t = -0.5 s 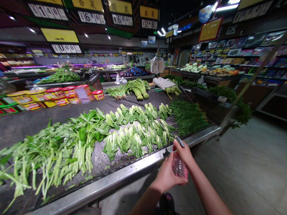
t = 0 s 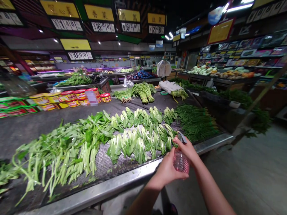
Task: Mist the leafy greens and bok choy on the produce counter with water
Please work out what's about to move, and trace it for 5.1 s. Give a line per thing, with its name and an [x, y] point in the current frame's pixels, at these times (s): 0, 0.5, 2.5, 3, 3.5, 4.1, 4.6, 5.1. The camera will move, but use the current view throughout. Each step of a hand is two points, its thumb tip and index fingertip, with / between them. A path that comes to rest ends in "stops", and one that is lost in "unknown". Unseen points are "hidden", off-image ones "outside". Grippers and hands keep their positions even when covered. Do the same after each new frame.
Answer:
clear pink spray bottle with gray trigger: [181, 158] [182, 148] [173, 149] [168, 155] [162, 165] [151, 184] [148, 175] [144, 153]
right hand: [175, 138]/[175, 136] [178, 128]/[176, 133] [168, 130]/[167, 132] [164, 133]/[163, 138] [157, 141]/[157, 140] [148, 156]/[148, 153] [144, 150]/[144, 149] [140, 133]/[140, 135]

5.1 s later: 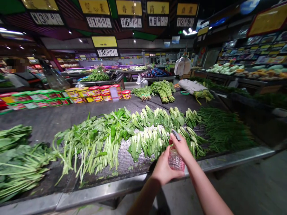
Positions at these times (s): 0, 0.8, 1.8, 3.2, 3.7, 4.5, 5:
clear pink spray bottle with gray trigger: [176, 156] [163, 153] [133, 163] [110, 184] [102, 210] outside outside
left hand: [185, 176]/[171, 145] [170, 171]/[160, 144] [135, 185]/[133, 152] outside/[113, 168] outside/[111, 189] outside/[125, 204] outside/[117, 204]
right hand: [171, 134]/[168, 135] [158, 132]/[157, 134] [130, 141]/[132, 143] [110, 157]/[116, 156] [108, 174]/[111, 182] [125, 184]/[127, 194] [115, 184]/[120, 184]

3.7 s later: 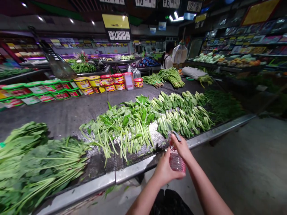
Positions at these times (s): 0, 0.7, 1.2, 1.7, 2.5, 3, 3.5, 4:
clear pink spray bottle with gray trigger: [176, 157] [194, 161] [189, 161] [169, 160] [159, 152] [154, 148] [151, 149] [146, 141]
left hand: [186, 178]/[172, 147] [210, 184]/[189, 151] [204, 183]/[183, 153] [179, 182]/[164, 150] [168, 173]/[154, 141] [163, 166]/[151, 138] [160, 170]/[147, 140] [153, 157]/[141, 131]
right hand: [172, 134]/[171, 142] [187, 139]/[187, 147] [180, 139]/[178, 143] [163, 137]/[161, 139] [155, 129]/[154, 132] [149, 125]/[149, 126] [147, 127]/[147, 132] [140, 117]/[141, 123]

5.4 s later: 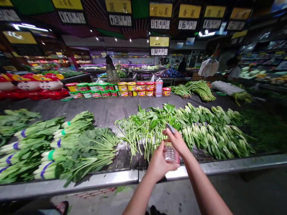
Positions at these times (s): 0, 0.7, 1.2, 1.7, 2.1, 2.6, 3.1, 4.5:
clear pink spray bottle with gray trigger: [170, 149] [174, 158] [183, 166] [188, 172] [192, 166] [196, 164] [201, 167] [189, 179]
left hand: [180, 168]/[163, 140] [184, 179]/[166, 148] [195, 191]/[175, 154] [202, 199]/[180, 159] [206, 192]/[186, 154] [210, 191]/[190, 153] unknown
right hand: [167, 129]/[164, 128] [168, 137]/[166, 136] [179, 143]/[175, 142] [182, 146]/[180, 151] [188, 141]/[185, 145] [192, 140]/[190, 140] [200, 144]/[196, 140] [185, 153]/[181, 154]

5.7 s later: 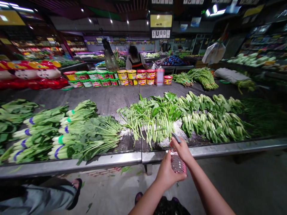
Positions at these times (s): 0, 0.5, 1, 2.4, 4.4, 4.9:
clear pink spray bottle with gray trigger: [177, 159] [172, 146] [167, 138] [146, 136] [151, 160] [153, 163]
left hand: [187, 179]/[173, 150] [181, 163]/[169, 137] [174, 152]/[163, 129] [151, 151]/[146, 129] unknown
right hand: [172, 137]/[171, 144] [166, 125]/[165, 128] [161, 118]/[161, 121] [144, 118]/[144, 119] [149, 138]/[149, 139] [152, 142]/[152, 139]

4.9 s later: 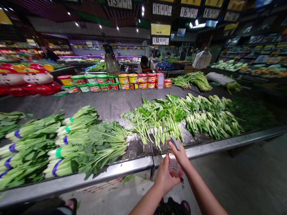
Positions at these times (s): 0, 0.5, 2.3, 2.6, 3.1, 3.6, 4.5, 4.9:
clear pink spray bottle with gray trigger: [174, 164] [178, 167] [188, 169] [186, 167] [183, 166] [177, 154] [172, 146] [167, 144]
left hand: [182, 181]/[171, 153] [187, 186]/[176, 159] unknown
right hand: [170, 142]/[168, 140] [174, 144]/[173, 151] [187, 146]/[184, 151] [184, 145]/[181, 145] [180, 143]/[178, 148] [173, 133]/[171, 134] [165, 130]/[164, 128] [163, 124]/[161, 125]

